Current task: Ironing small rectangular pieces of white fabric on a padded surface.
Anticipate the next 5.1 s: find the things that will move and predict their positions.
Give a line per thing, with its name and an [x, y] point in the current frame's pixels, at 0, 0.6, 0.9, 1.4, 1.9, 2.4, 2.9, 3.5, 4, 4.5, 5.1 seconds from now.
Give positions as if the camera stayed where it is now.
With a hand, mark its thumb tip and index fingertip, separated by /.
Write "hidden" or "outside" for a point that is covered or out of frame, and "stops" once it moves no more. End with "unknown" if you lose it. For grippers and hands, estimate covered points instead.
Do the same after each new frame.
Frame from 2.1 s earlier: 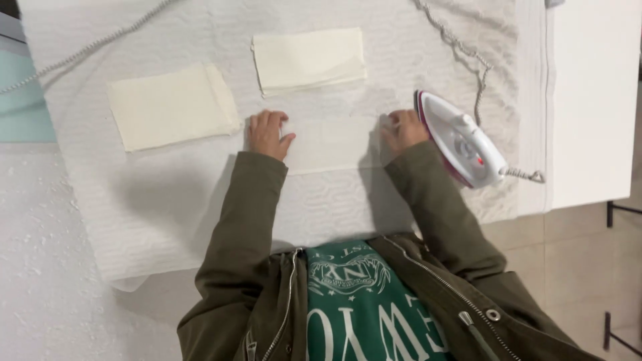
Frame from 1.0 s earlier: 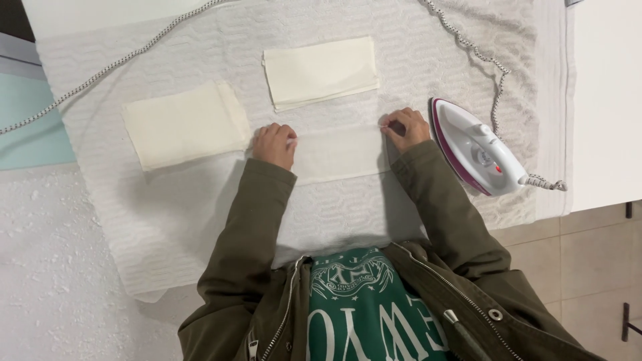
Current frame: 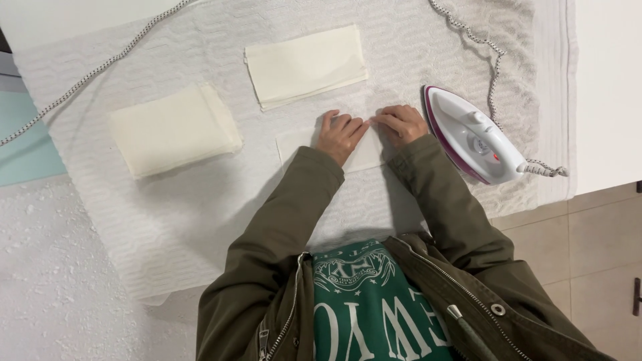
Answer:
white and magenta iron: [470, 136] [470, 136] [470, 136] [445, 131] [421, 128] [414, 117] [406, 117] [377, 113] [358, 116] [336, 121] [305, 124]
left hand: [354, 132]/[366, 122] [352, 134]/[365, 122] [353, 135]/[367, 124] [351, 134]/[368, 121] [352, 134]/[364, 123] [343, 136]/[351, 128] [316, 141]/[324, 135] [282, 145]/[282, 139] [279, 145]/[278, 141] [275, 147]/[278, 140] [247, 159]/[248, 149]
right hand: [379, 123]/[375, 116] [383, 128]/[375, 122] [424, 108]/[430, 101] [436, 135]/[459, 120] [415, 140]/[437, 122] [413, 132]/[425, 109] [407, 134]/[422, 113] [376, 129]/[386, 105] [359, 134]/[368, 109] [336, 140]/[349, 115] [304, 142]/[320, 118]

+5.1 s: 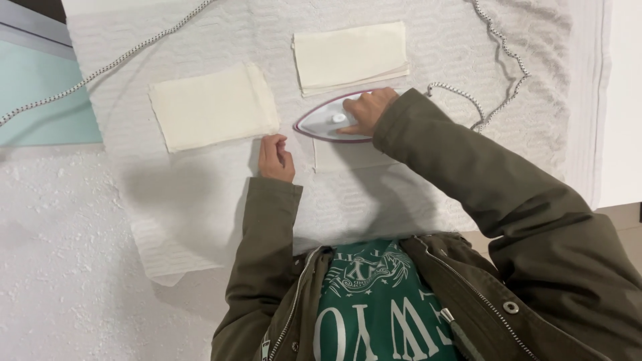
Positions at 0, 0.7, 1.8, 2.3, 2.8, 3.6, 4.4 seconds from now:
white and magenta iron: [343, 118] [338, 121] [329, 121] [372, 126] [428, 124] [413, 136] [411, 136]
left hand: [281, 147]/[284, 138] [272, 144]/[275, 140] [272, 141]/[274, 140] [303, 150]/[312, 126] [328, 164]/[324, 132] [382, 138]/[381, 108] [379, 138]/[378, 107]
right hand: [340, 136]/[357, 114] [366, 123]/[340, 104] [326, 135]/[343, 112] [368, 139]/[388, 120] [426, 132]/[447, 115] [417, 144]/[428, 147] [413, 141]/[423, 143]

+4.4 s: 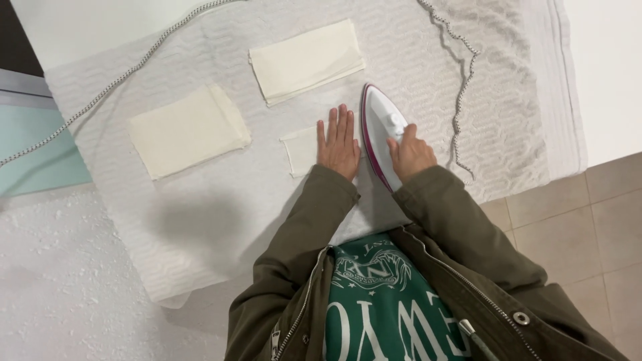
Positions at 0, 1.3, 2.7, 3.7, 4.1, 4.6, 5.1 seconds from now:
white and magenta iron: [387, 133] [364, 152] [356, 146] [433, 129] [498, 117] [511, 104] [449, 116]
left hand: [355, 141]/[348, 111] [321, 163]/[315, 134] [310, 172]/[310, 139] [357, 156]/[342, 128] [338, 144]/[335, 132] [419, 138]/[419, 107] [402, 132]/[417, 105]
right hand: [390, 139]/[401, 139] [367, 159]/[382, 153] [362, 150]/[377, 149] [441, 132]/[458, 133] [508, 115]/[528, 111] [521, 104]/[542, 101] [452, 122]/[470, 117]

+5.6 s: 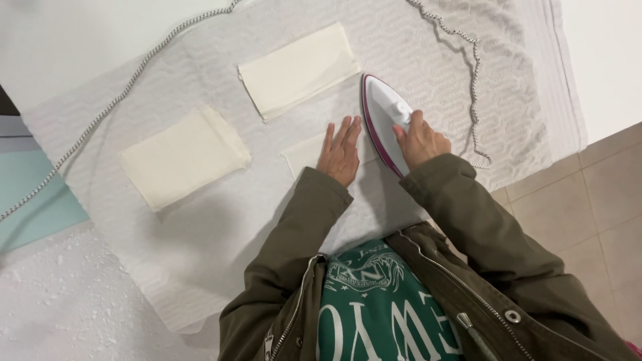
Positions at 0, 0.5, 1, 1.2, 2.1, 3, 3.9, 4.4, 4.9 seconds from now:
white and magenta iron: [388, 121] [387, 117] [410, 117] [435, 100] [444, 79] [444, 79] [448, 93] [456, 94] [401, 158]
white rectangular fabric piece: [333, 150] [333, 150] [333, 150] [337, 154] [318, 119] [299, 53] [294, 74] stops
white rectangular fabric piece: [185, 157] [185, 157] [185, 157] [185, 157] [185, 157] [185, 157] [236, 164] [338, 164] [340, 167]
left hand: [351, 150]/[359, 125] [350, 148]/[358, 126] [316, 146]/[315, 128] [296, 156]/[288, 143] [281, 126]/[269, 110] [256, 135]/[254, 133] [282, 160]/[278, 166] [397, 166]/[386, 153] [323, 181]/[291, 165]
right hand: [397, 127]/[415, 125] [395, 125]/[414, 124] [421, 124]/[437, 121] [444, 101]/[465, 86] [362, 100]/[361, 90] [301, 70]/[297, 29] [467, 98]/[484, 81] [467, 91]/[491, 86] [410, 167]/[427, 159]

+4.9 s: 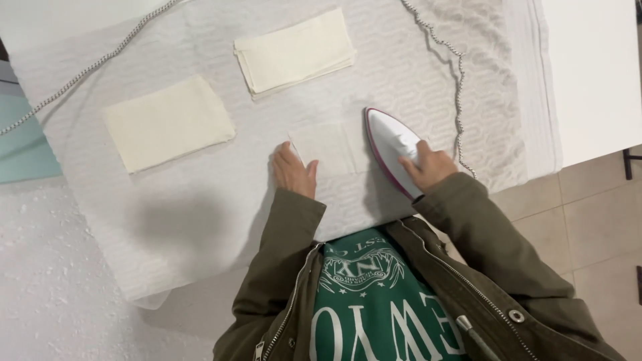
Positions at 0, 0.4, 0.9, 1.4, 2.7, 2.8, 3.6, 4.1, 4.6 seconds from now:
white and magenta iron: [395, 149] [384, 147] [368, 140] [343, 145] [395, 128] [402, 126] [473, 104] stops
white rectangular fabric piece: [336, 148] [335, 147] [358, 132] [358, 132] [358, 132] [358, 132] [365, 139] [358, 143] [369, 157]
left hand: [315, 162]/[286, 141] [320, 159]/[306, 136] [311, 159]/[307, 131] [300, 159]/[296, 136] [352, 148]/[343, 117] [352, 147]/[343, 118] [318, 140]/[307, 130] [319, 140]/[310, 126] [338, 152]/[330, 120]
right hand: [403, 159]/[419, 154] [390, 147]/[405, 145] [373, 150]/[389, 150] [350, 153]/[367, 152] [400, 133]/[417, 134] [405, 130]/[423, 131] [409, 109]/[415, 88] [397, 116]/[400, 112] [420, 163]/[412, 158]

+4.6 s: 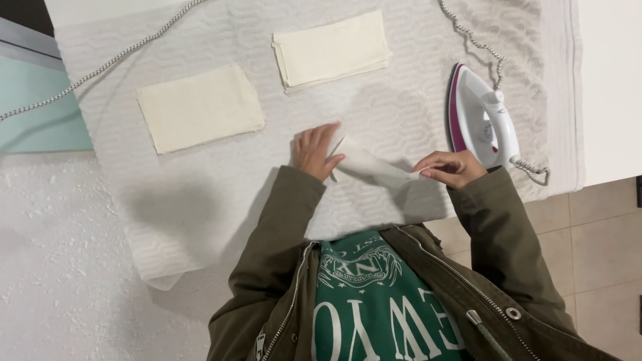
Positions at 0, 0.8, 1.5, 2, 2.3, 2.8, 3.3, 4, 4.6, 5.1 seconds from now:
white and magenta iron: [483, 118] [483, 118] [483, 118] [483, 118] [483, 118] [483, 118] [477, 119] [422, 120] [409, 109] [394, 109]
white rectangular fabric piece: [373, 164] [336, 151] [330, 150] [327, 143] [327, 142] [329, 143] [329, 144] [327, 146] stops
left hand: [343, 158]/[337, 126] [293, 140]/[287, 137] [282, 141]/[286, 133] [362, 142]/[362, 113] [367, 143]/[363, 112] [370, 144]/[365, 111] [372, 144]/[367, 113] [370, 145]/[363, 115] [332, 131]/[342, 120] [325, 136]/[335, 121]
right hand: [424, 175]/[416, 169] [381, 124]/[381, 120] [379, 117]/[376, 112] [376, 115]/[373, 111] [376, 116]/[373, 111] [384, 119]/[375, 112] [485, 126]/[505, 118] [424, 131]/[439, 112] [414, 127]/[425, 105] [399, 125]/[409, 100]

